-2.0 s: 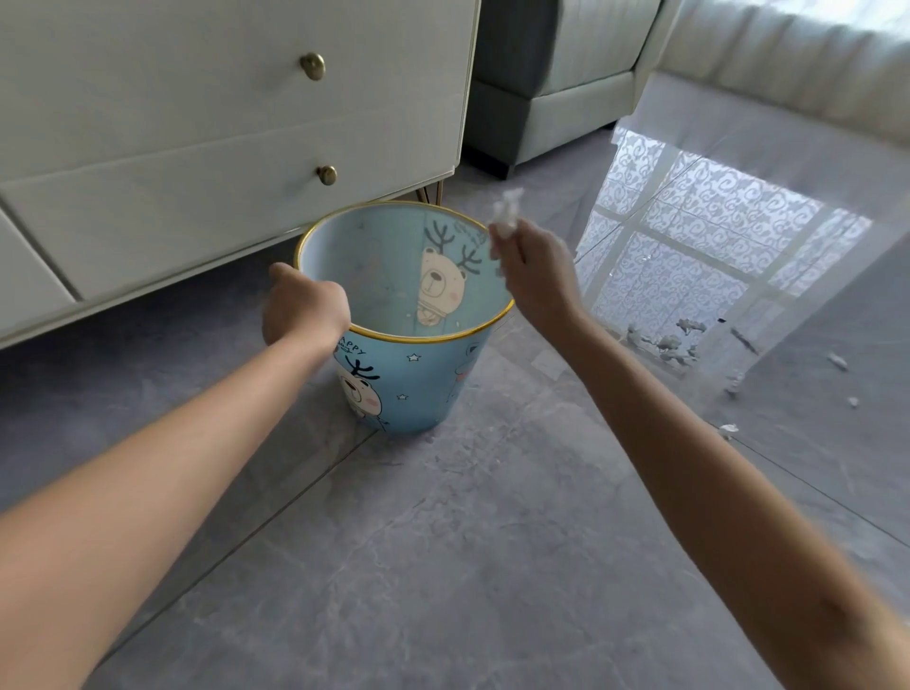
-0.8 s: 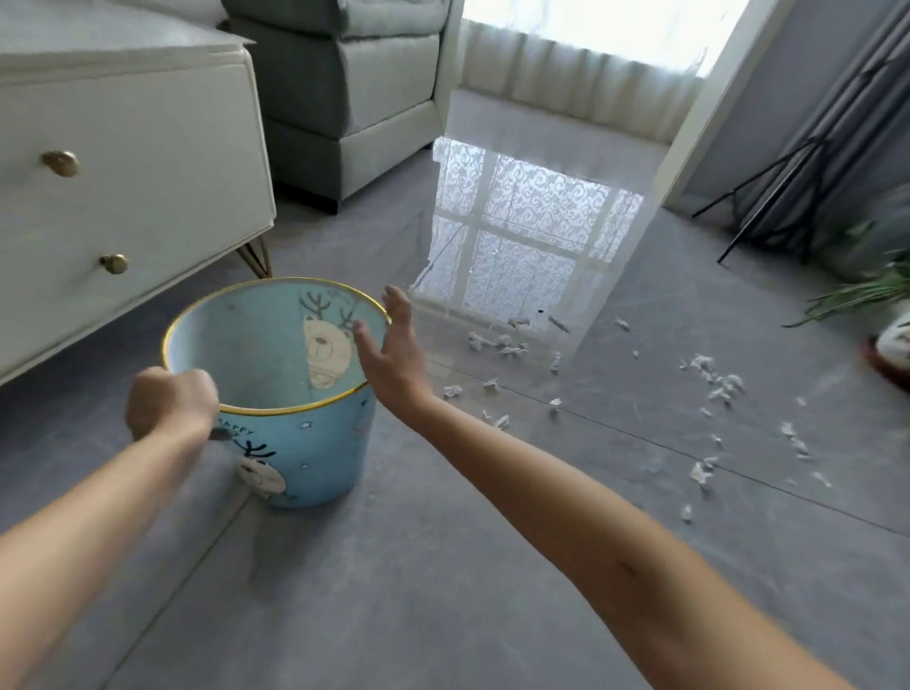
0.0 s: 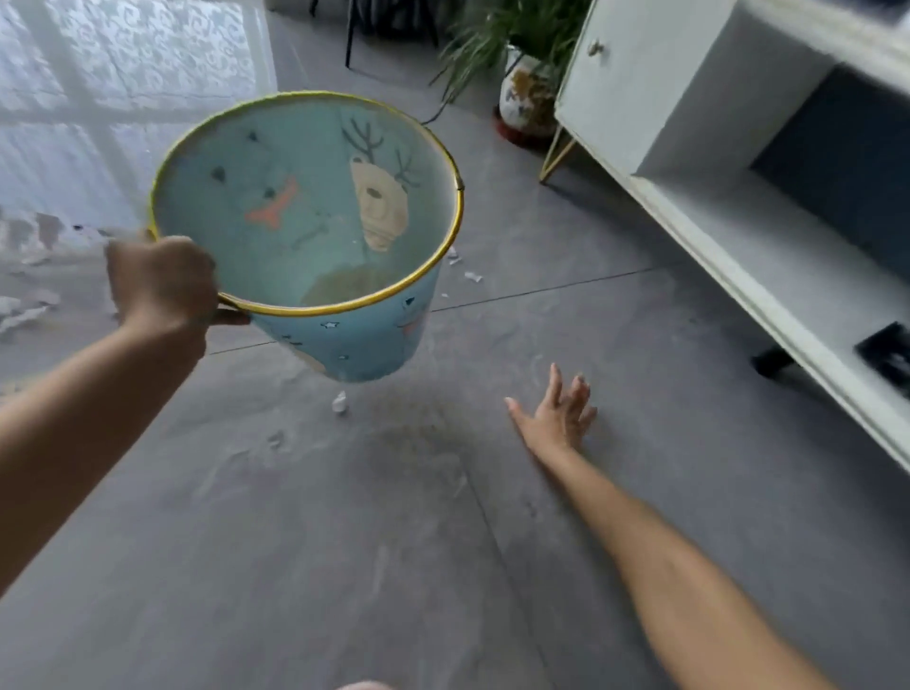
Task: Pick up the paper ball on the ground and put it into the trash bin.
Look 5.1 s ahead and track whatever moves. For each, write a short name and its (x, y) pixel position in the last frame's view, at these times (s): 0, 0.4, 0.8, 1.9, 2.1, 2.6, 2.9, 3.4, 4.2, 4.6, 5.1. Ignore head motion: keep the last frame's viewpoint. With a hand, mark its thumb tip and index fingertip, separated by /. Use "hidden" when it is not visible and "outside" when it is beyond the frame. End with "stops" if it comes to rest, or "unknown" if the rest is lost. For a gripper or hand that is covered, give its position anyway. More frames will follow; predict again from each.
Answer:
blue trash bin with gold rim: (221, 256) (385, 222) (239, 205) (208, 246) (202, 250) (210, 248) (218, 248) (216, 250) (211, 246) (210, 249) (204, 255)
bunch of white paper scraps: (347, 341) (347, 341) (347, 341) (353, 386) (357, 388) (345, 394) (338, 375) (345, 179) hidden hidden hidden
right hand: (509, 403)/(557, 369) (517, 353)/(560, 344) (407, 289)/(432, 280) (364, 354)/(344, 348) (405, 350)/(420, 335) (318, 421)/(332, 356) (325, 364)/(342, 366) (336, 132)/(328, 157) (379, 383)/(397, 390) (380, 375)/(391, 383) (260, 196)/(271, 220)

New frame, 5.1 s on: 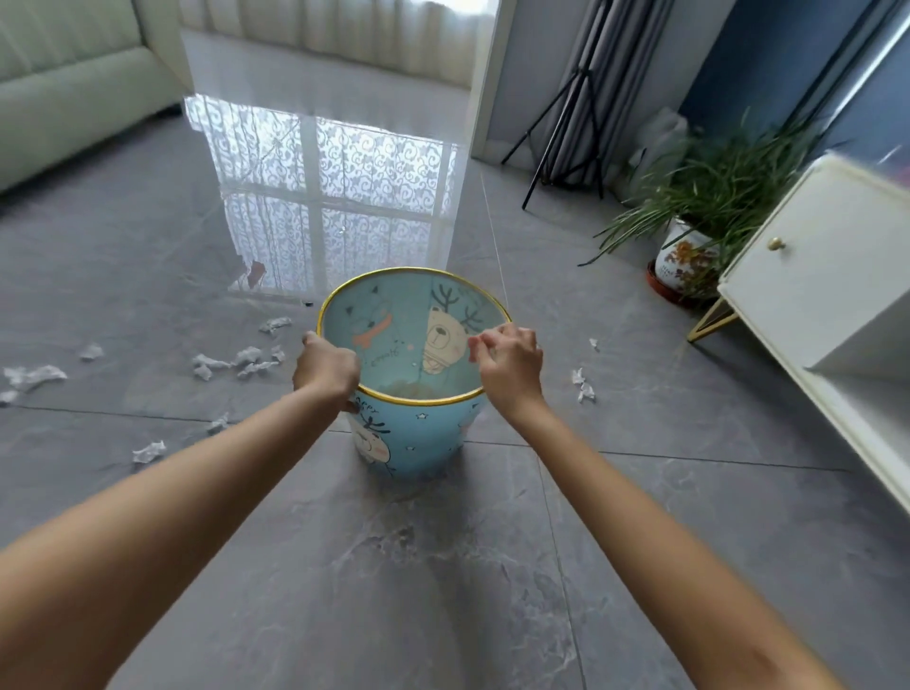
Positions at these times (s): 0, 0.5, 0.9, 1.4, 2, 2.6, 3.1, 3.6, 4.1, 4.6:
blue trash bin with gold rim: (414, 368) (173, 275) outside outside outside outside outside outside outside outside
bunch of white paper scraps: (212, 366) (212, 366) (212, 366) (226, 361) (62, 355) (76, 354) hidden hidden hidden hidden
crumpled white paper scraps: (148, 452) (148, 452) (148, 452) (148, 452) (148, 452) (148, 452) (148, 452) (148, 452) (173, 461) (199, 470)
left hand: (332, 360)/(320, 344) (18, 244)/(53, 233) outside outside outside outside outside outside outside outside
right hand: (473, 337)/(471, 353) (266, 226)/(266, 209) (139, 388)/(185, 333) (197, 379)/(254, 354) (4, 365)/(38, 323) (71, 346)/(51, 346) outside (79, 409)/(75, 385) (168, 422)/(158, 403) (188, 482)/(175, 442)

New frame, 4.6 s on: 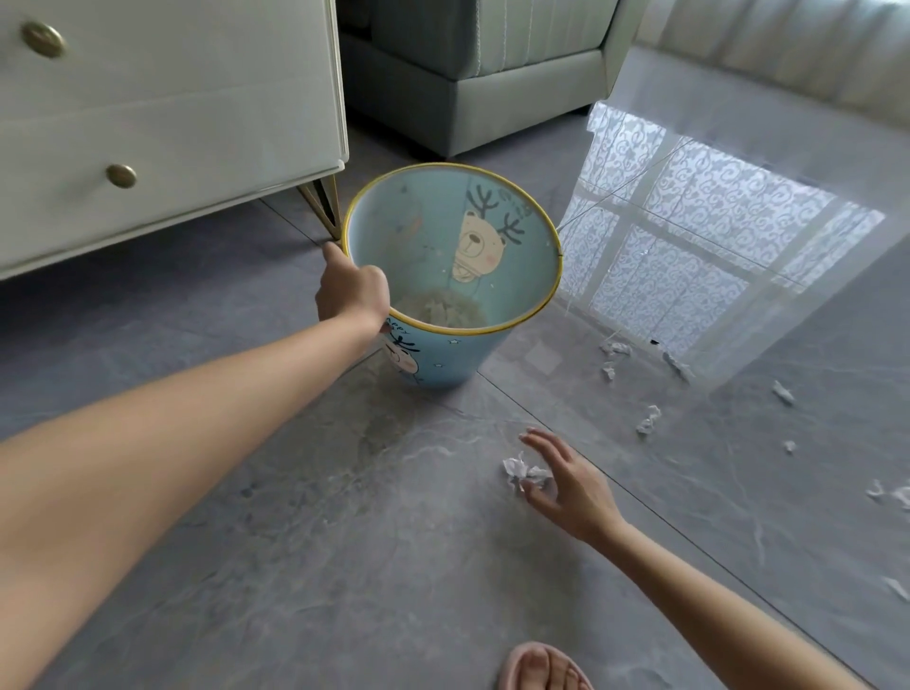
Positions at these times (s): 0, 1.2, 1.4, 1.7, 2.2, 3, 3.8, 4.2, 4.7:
blue trash bin with gold rim: (449, 273) (456, 283) (496, 265) (557, 245) (579, 250) (581, 251) (583, 256) (615, 271) (760, 316)
bunch of white paper scraps: (616, 350) (616, 350) (616, 350) (616, 350) (616, 350) (614, 360) (622, 222) hidden hidden
left hand: (354, 281)/(346, 254) (365, 268)/(359, 255) (416, 256)/(413, 243) (498, 229)/(492, 223) (532, 221)/(520, 226) (523, 226)/(517, 225) (526, 225)/(516, 222) (557, 239)/(548, 241) (719, 296)/(683, 291)
right hand: (519, 483)/(520, 435) (474, 212)/(483, 255) (558, 213)/(563, 183) (610, 399)/(677, 368) (639, 342)/(678, 334) (614, 354)/(624, 368) (658, 155)/(618, 216) (728, 257)/(759, 218) outside

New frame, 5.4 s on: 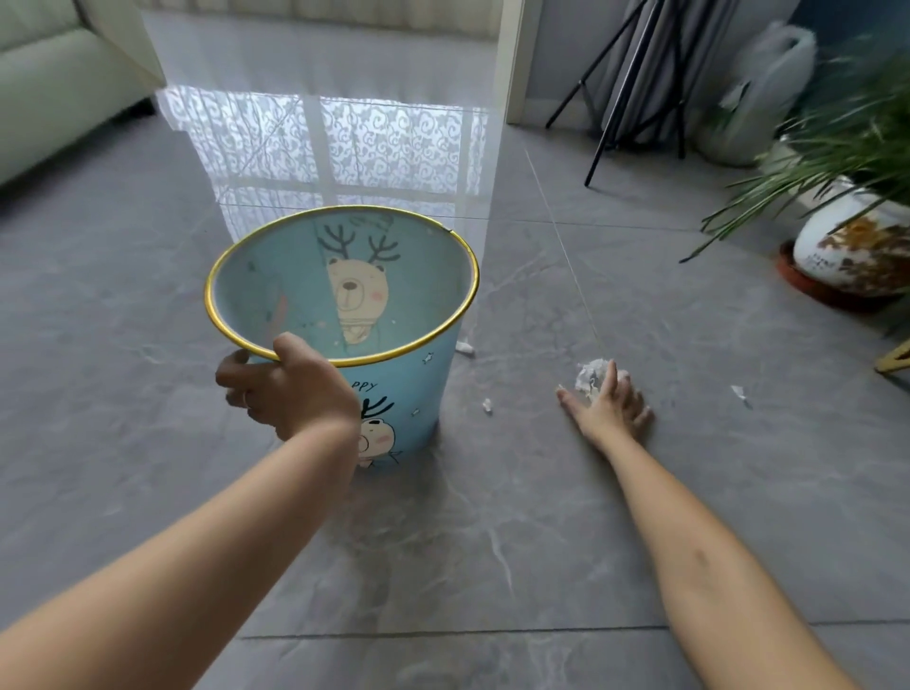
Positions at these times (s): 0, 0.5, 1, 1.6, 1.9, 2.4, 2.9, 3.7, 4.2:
blue trash bin with gold rim: (348, 333) (337, 324) (336, 326) (338, 318) (335, 303) (336, 295) (334, 301) (391, 329) (520, 335)
wad of white paper scraps: (597, 378) (567, 370) (370, 175) hidden hidden hidden hidden hidden hidden
small white paper scrap: (465, 347) (465, 347) (465, 347) (465, 347) (465, 347) (462, 343) (477, 389) hidden hidden
left hand: (275, 349)/(253, 358) (239, 328)/(225, 325) (244, 330)/(230, 323) (234, 317)/(226, 310) (232, 296)/(215, 278) (238, 288)/(217, 263) (237, 291)/(214, 268) (299, 320)/(271, 296) (462, 312)/(420, 302)
right hand: (560, 390)/(612, 365) (568, 367)/(569, 373) (372, 161)/(378, 182) (478, 268)/(487, 225) (484, 411)/(489, 369) (464, 353)/(454, 341) (485, 415)/(480, 406) (430, 245)/(413, 245) (685, 382)/(688, 382)

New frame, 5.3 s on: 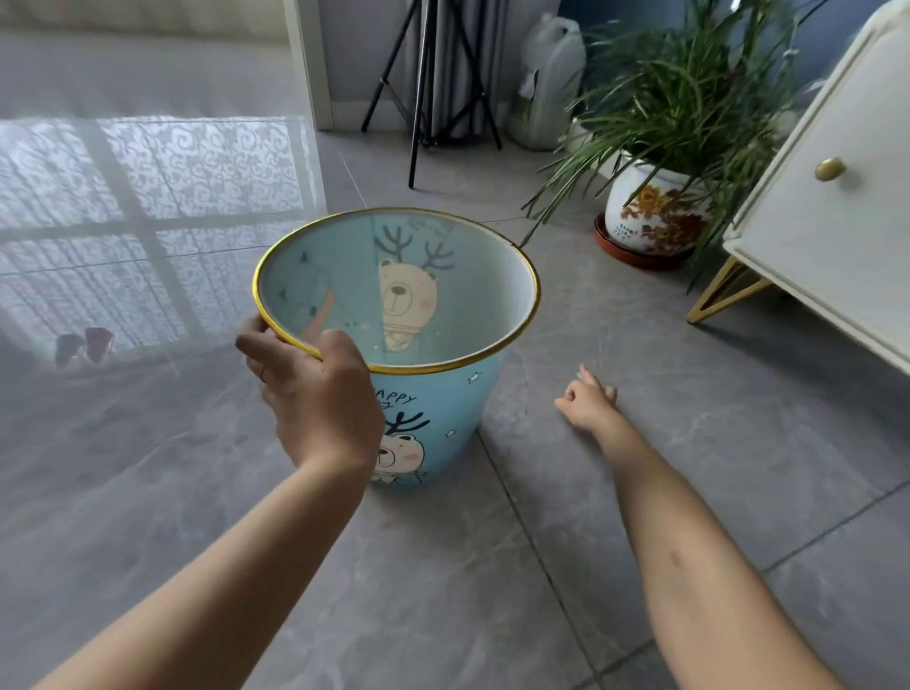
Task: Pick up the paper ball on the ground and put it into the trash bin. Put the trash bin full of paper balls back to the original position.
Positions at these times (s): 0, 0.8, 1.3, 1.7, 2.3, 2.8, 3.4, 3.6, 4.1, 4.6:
blue trash bin with gold rim: (400, 341) (396, 342) (399, 346) (404, 354) outside hidden hidden hidden hidden hidden
small white paper scrap: hidden (577, 414) (575, 369) (570, 291) hidden hidden hidden hidden hidden hidden
left hand: (323, 344)/(280, 315) (314, 341)/(276, 318) (315, 341)/(277, 320) (312, 363)/(275, 336) unknown
right hand: (556, 398)/(560, 405) (579, 417)/(584, 421) (574, 441)/(570, 445) (561, 252)/(560, 253) outside unknown

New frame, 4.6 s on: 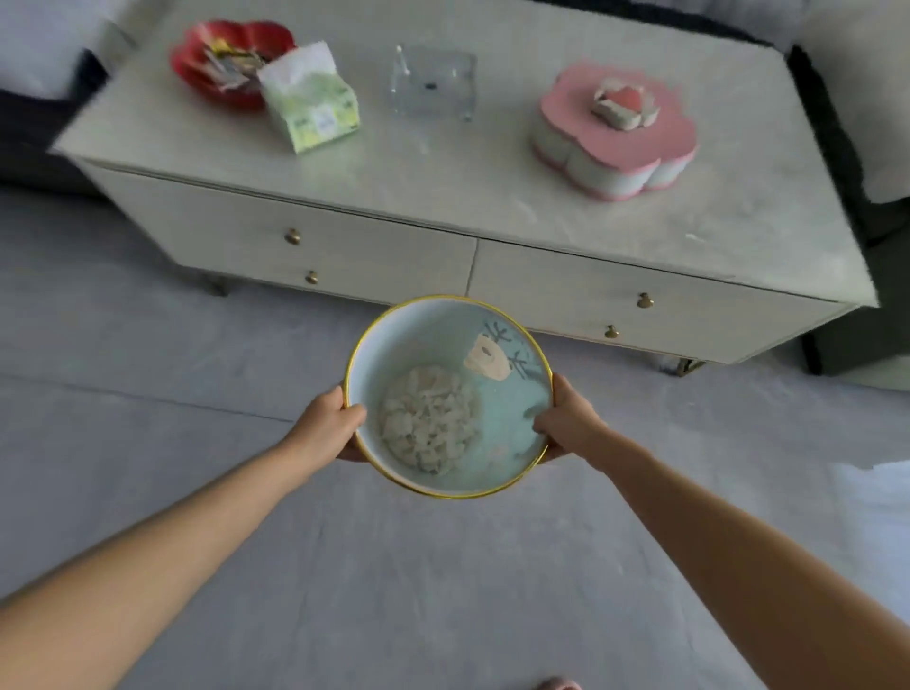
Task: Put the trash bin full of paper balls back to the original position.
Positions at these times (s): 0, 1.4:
blue trash bin with gold rim: (448, 397) outside
left hand: (357, 413)/(375, 403) outside
right hand: (543, 422)/(528, 385) (16, 286)/(44, 278)

